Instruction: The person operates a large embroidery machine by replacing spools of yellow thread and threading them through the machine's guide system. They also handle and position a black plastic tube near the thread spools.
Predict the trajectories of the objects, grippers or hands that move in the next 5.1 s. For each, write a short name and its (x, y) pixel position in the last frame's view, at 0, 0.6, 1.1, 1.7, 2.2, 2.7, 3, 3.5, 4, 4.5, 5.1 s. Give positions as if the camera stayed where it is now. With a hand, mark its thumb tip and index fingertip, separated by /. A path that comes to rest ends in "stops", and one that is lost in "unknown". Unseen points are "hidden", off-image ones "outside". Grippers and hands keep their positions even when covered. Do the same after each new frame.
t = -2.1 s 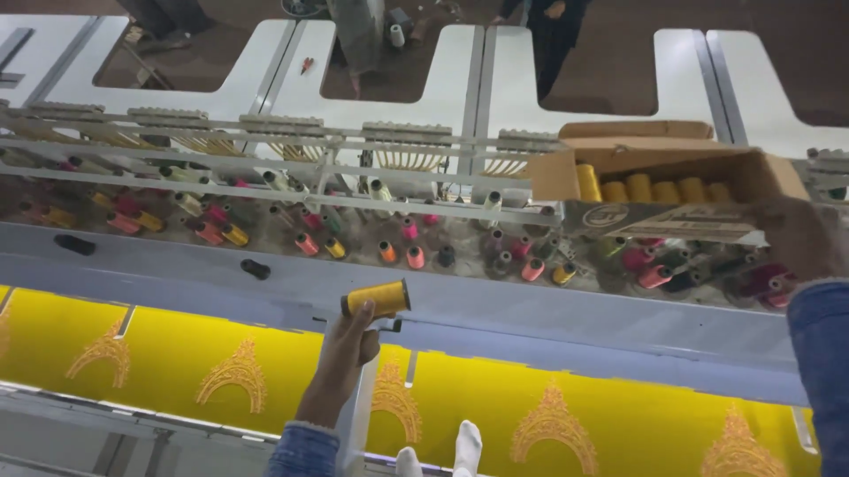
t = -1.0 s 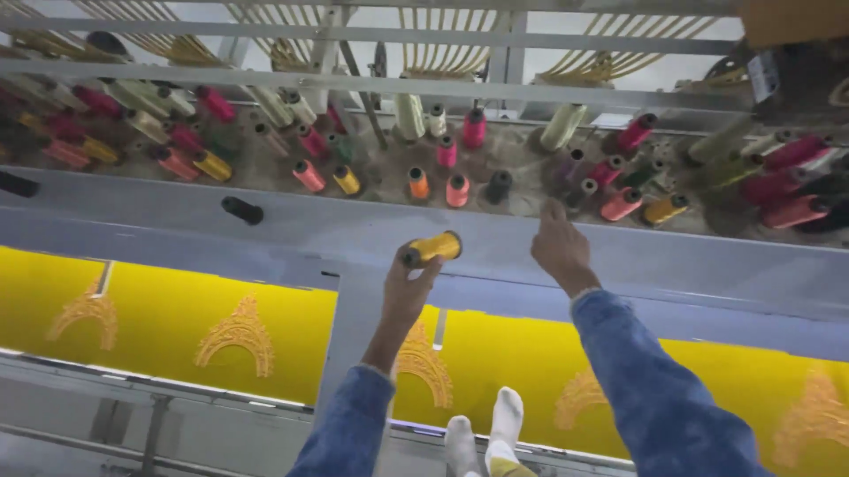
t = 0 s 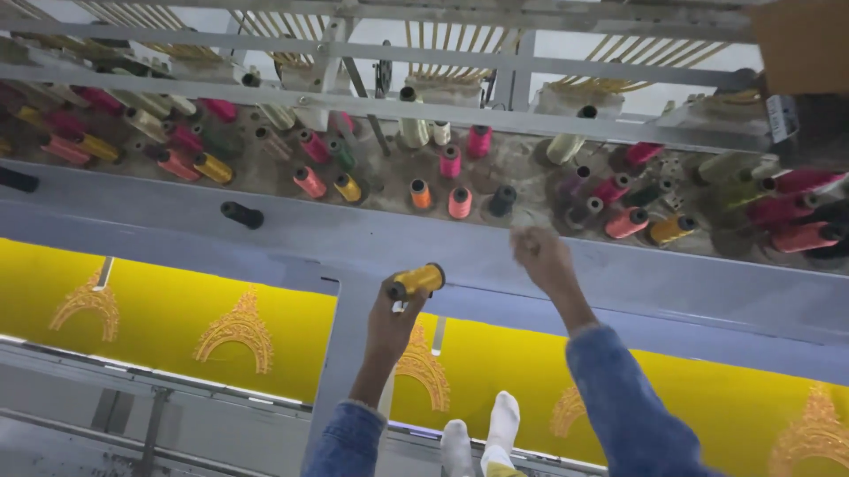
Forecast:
yellow thread spool: (418, 281) (430, 270) (433, 263) (470, 242) (496, 207) stops
black thread spool: (501, 201) (512, 203) (642, 365) (648, 421) (611, 449) (598, 386) (589, 345) (574, 270) (480, 181) (472, 237) (653, 313)
left hand: (426, 288)/(406, 275) (441, 279)/(419, 263) (439, 275)/(422, 259) (480, 251)/(462, 237) (492, 214)/(483, 216) (497, 231)/(497, 231) (502, 231)/(511, 235) (464, 243)/(467, 250) (467, 226)/(467, 223) (471, 211)/(479, 214) (467, 248)/(476, 249)
right hand: (514, 242)/(520, 233) (502, 210)/(518, 188) (678, 350)/(659, 328) (654, 410)/(626, 369) (609, 439)/(590, 403) unknown

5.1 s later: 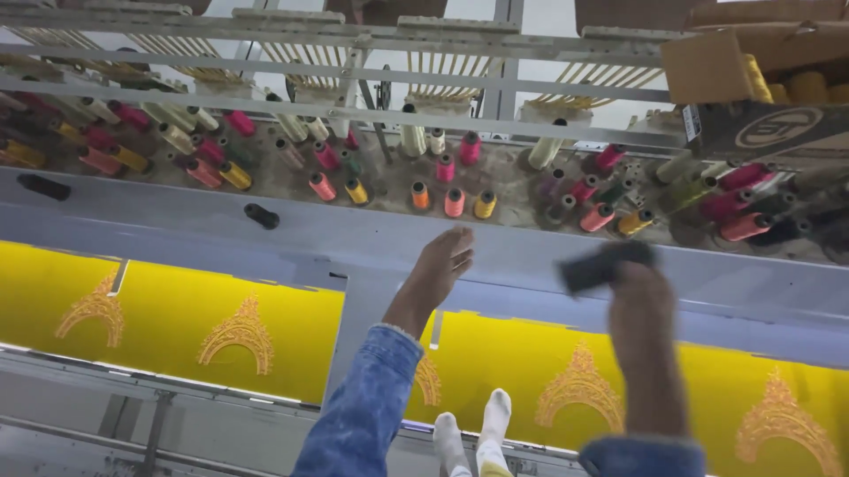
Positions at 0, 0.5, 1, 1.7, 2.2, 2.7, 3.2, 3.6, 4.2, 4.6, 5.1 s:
black thread spool: (605, 268) (777, 404) (742, 431) outside (678, 466) (683, 402) (688, 320) (511, 305) (699, 325) (745, 346) (738, 350)
left hand: (459, 226)/(466, 231) (437, 251)/(451, 258) (471, 265)/(480, 281) (511, 239)/(516, 243) (501, 235)/(488, 250) (489, 242)/(493, 250) (484, 251)/(484, 252) (476, 244)/(481, 246) (436, 249)/(439, 262) (413, 267)/(407, 274) (359, 268)/(355, 262)
right hand: (603, 279)/(602, 246) (754, 375)/(791, 344) (713, 411)/(703, 367) outside unknown

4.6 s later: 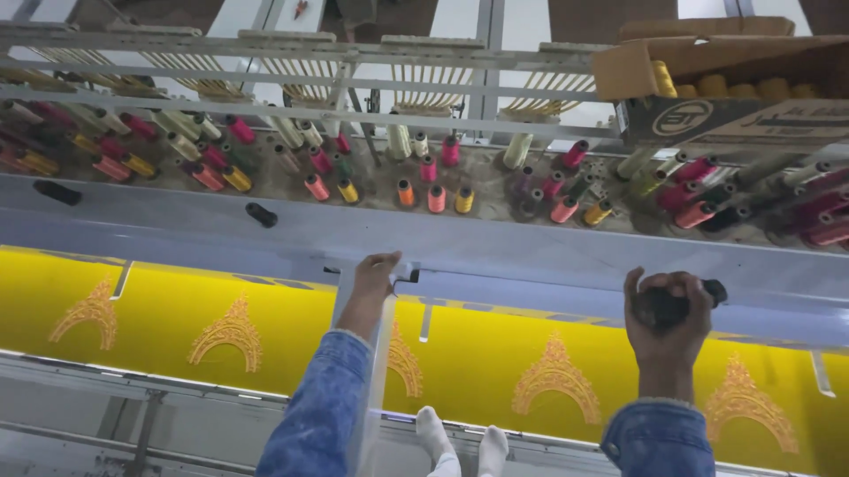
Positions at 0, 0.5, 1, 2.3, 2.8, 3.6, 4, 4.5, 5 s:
black thread spool: (674, 303) (671, 309) (652, 311) (664, 275) (640, 297) (669, 297) (653, 300) (565, 272) (537, 283)
left hand: (399, 253)/(394, 260) (352, 257)/(348, 251) (499, 229)/(498, 223) (440, 252)/(439, 248) (517, 211)/(499, 222) (470, 203)/(472, 203) (464, 200)/(466, 200) (521, 244)/(527, 234) (496, 257)/(475, 272)
right hand: (691, 280)/(688, 293) (668, 286)/(670, 295) (653, 289)/(654, 297) (666, 252)/(668, 261) (642, 275)/(644, 284) (667, 268)/(668, 278) (634, 274)/(643, 280) (546, 253)/(548, 254) (524, 264)/(524, 264)

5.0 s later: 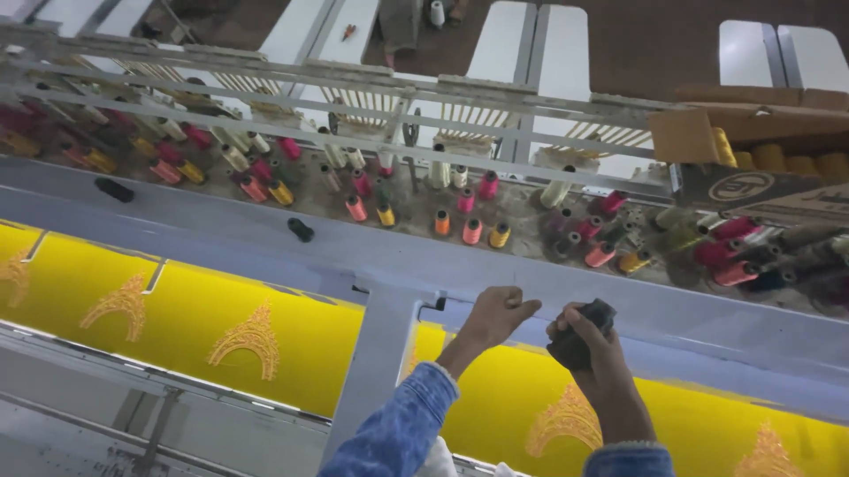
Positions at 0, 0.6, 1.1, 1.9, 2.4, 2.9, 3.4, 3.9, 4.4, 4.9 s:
black thread spool: (581, 334) (567, 320) (533, 313) (561, 298) (521, 273) stops
left hand: (539, 302)/(517, 315) (507, 287)/(484, 305) (510, 294)/(507, 295) (483, 263)/(460, 284) (464, 268)/(439, 288) (481, 295)/(448, 309) (455, 327)/(440, 343) (454, 333)/(436, 343) (446, 324)/(420, 340) (445, 322)/(419, 340)
right hand: (567, 312)/(566, 311) (560, 294)/(555, 286) (504, 314)/(506, 311) (548, 285)/(553, 287) (516, 277)/(525, 259) (494, 240)/(486, 242) (507, 237)/(496, 239) (540, 277)/(536, 279) (498, 280)/(496, 274) (488, 294)/(479, 296)

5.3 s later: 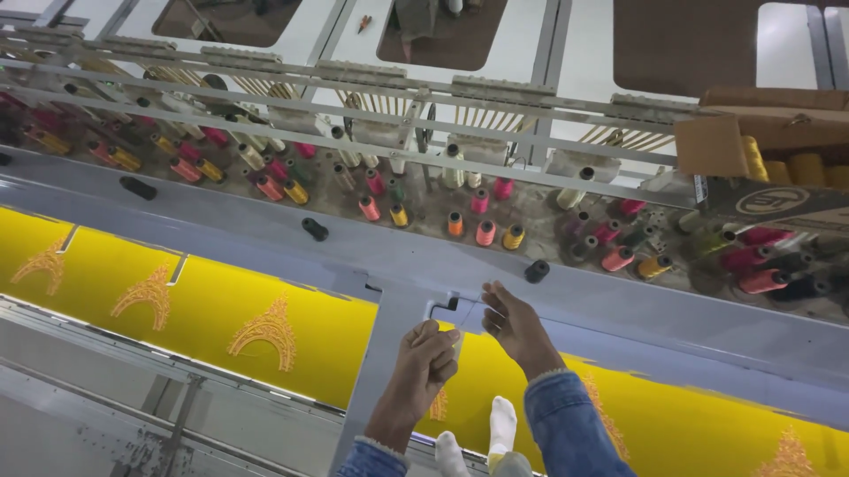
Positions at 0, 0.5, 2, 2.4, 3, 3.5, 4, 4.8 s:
left hand: (456, 333)/(431, 352) (448, 332)/(421, 349) (442, 320)/(430, 344) (486, 318)/(478, 313) (526, 280)/(518, 264) (519, 239)/(524, 242) (501, 223)/(504, 236) (516, 227)/(524, 236)
right hand: (497, 280)/(484, 287) (506, 287)/(498, 294) (545, 273)/(538, 281) (545, 269)/(541, 281) (531, 271)/(534, 285) (563, 281)/(556, 289) (615, 303)/(608, 307) (554, 275)/(552, 259)

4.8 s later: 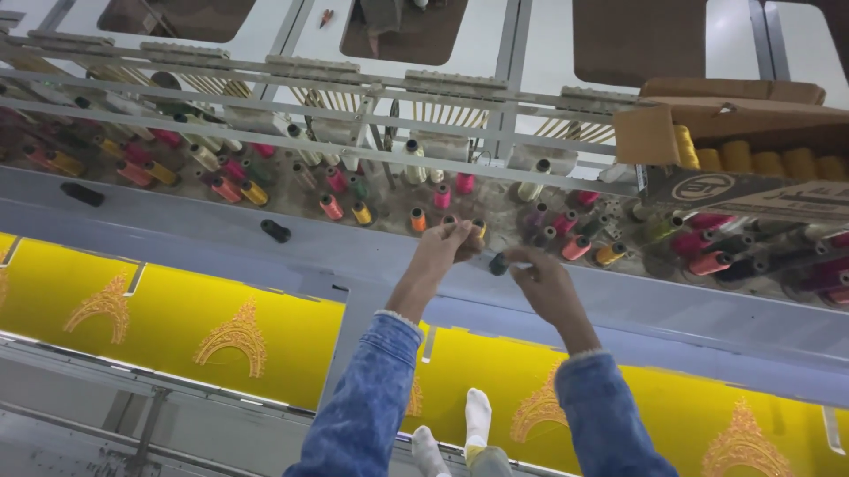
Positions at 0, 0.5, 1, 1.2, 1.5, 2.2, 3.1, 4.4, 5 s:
left hand: (472, 223)/(481, 231) (454, 232)/(463, 233) (446, 240)/(457, 231) (444, 242)/(456, 235) (450, 246)/(459, 242) (457, 234)/(473, 223) (463, 215)/(476, 193) (447, 215)/(451, 219) (468, 237)/(474, 235)
right hand: (512, 269)/(510, 253) (468, 292)/(458, 277) (484, 272)/(477, 263) (489, 266)/(484, 256) (487, 252)/(486, 243) (471, 241)/(465, 230) (458, 244)/(450, 225) (480, 226)/(472, 218) (483, 221)/(471, 218)

